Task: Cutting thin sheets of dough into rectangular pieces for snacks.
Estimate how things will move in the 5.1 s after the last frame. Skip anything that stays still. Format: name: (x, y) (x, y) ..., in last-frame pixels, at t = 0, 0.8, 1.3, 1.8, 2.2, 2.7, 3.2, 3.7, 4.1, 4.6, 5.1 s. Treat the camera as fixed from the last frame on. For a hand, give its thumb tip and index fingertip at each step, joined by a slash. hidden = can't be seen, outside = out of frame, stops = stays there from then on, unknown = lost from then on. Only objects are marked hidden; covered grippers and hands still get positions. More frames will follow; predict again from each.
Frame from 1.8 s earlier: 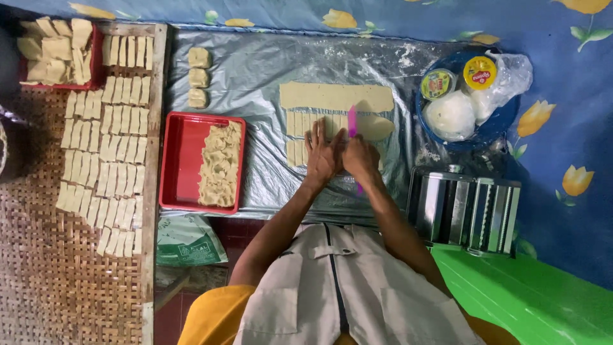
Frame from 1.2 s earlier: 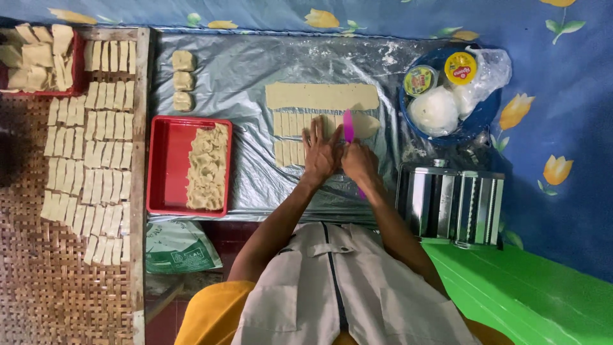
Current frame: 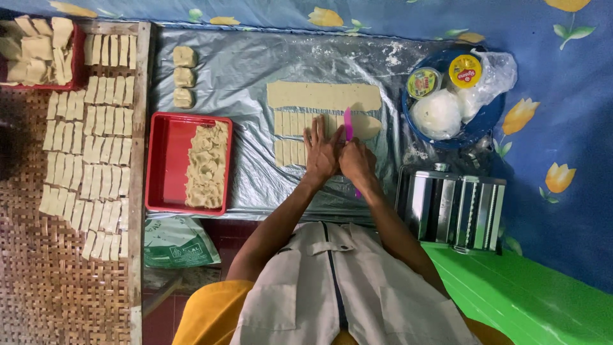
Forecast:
purple plastic spatula knife: (349, 136) (354, 160) (358, 135) (358, 137) (357, 137) (357, 154) (359, 144) (364, 137) (364, 138) (363, 147) (367, 157)
left hand: (341, 147)/(344, 126) (345, 151)/(345, 128) (347, 151)/(349, 128) (349, 149)/(351, 126) (351, 150)/(351, 126) (351, 152)/(350, 126) (352, 150)/(353, 126) (354, 154)/(355, 127) stops
right hand: (343, 145)/(347, 151) (348, 175)/(354, 175) (354, 143)/(358, 149) (356, 145)/(358, 151) (349, 148)/(356, 151) (346, 172)/(358, 165) (348, 157)/(356, 161) (358, 146)/(361, 152) (355, 144)/(365, 145) (354, 164)/(364, 153) (363, 168)/(369, 168)

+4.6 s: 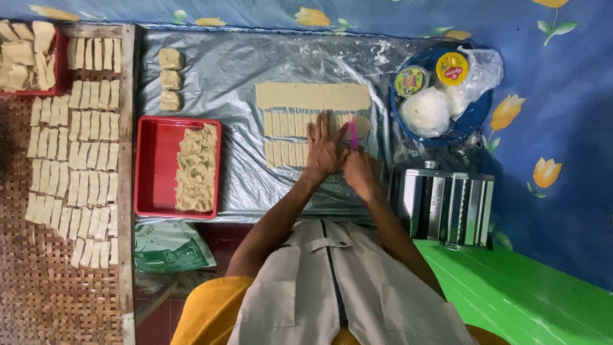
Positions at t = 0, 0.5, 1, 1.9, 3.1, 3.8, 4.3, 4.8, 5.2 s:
purple plastic spatula knife: (354, 145) (359, 155) (365, 135) (362, 135) (373, 144) (291, 149) (254, 164) (240, 175) (212, 186)
small dough offcut: hidden hidden hidden (366, 123) hidden (364, 123) (363, 122) (362, 131) (245, 188)
left hand: (348, 152)/(347, 124) (348, 150)/(347, 125) (346, 151)/(348, 126) (348, 152)/(348, 126) (350, 146)/(350, 135) (308, 167)/(305, 162) (265, 183)/(263, 182) (258, 191)/(254, 186) (230, 194)/(238, 190)
right hand: (345, 162)/(355, 151) (354, 166)/(360, 166) (356, 142)/(359, 149) (352, 151)/(356, 153) (366, 148)/(367, 160) (360, 127)/(361, 120) (363, 121)/(363, 117) (368, 126)/(369, 123) (251, 183)/(249, 176)

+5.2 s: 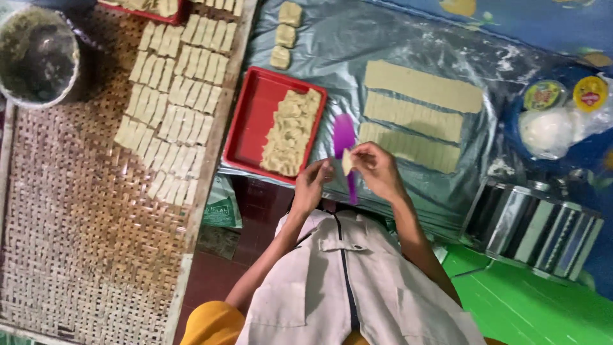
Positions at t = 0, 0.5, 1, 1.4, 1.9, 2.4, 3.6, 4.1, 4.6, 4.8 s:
purple plastic spatula knife: (346, 149) (346, 149) (346, 149) (346, 149) (346, 149) (346, 149) (346, 149) (340, 150) (361, 146) (368, 143)
left hand: (328, 163)/(332, 162) (304, 138)/(304, 135) (308, 97)/(301, 77) (309, 94)/(310, 92) (296, 105)/(305, 99) (303, 101)/(307, 94) (294, 105)/(300, 92) (289, 97)/(301, 85) (329, 116)/(336, 104) (324, 119)/(329, 107)
right hand: (353, 157)/(353, 151) (317, 152)/(318, 144) (349, 167)/(346, 158) (348, 165)/(347, 158) (350, 169)/(348, 164) (346, 173)/(341, 168) (336, 182)/(333, 177) (354, 183)/(355, 178) (349, 179)/(355, 168) (358, 180)/(358, 170)

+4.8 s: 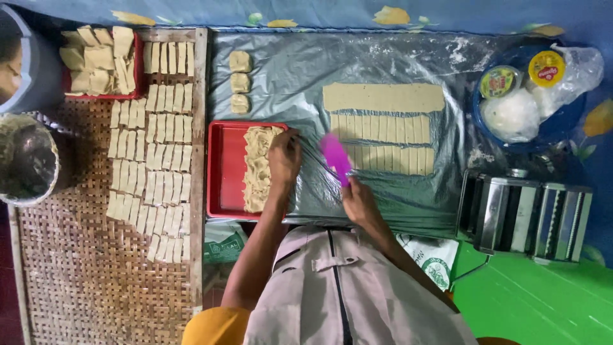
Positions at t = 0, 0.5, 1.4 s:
purple plastic spatula knife: (340, 163) (347, 118) (325, 112)
left hand: (296, 145)/(298, 133) (329, 125)/(330, 115) (331, 121)/(333, 106)
right hand: (346, 193)/(343, 184) (351, 142)/(350, 142) (328, 138)/(340, 131)

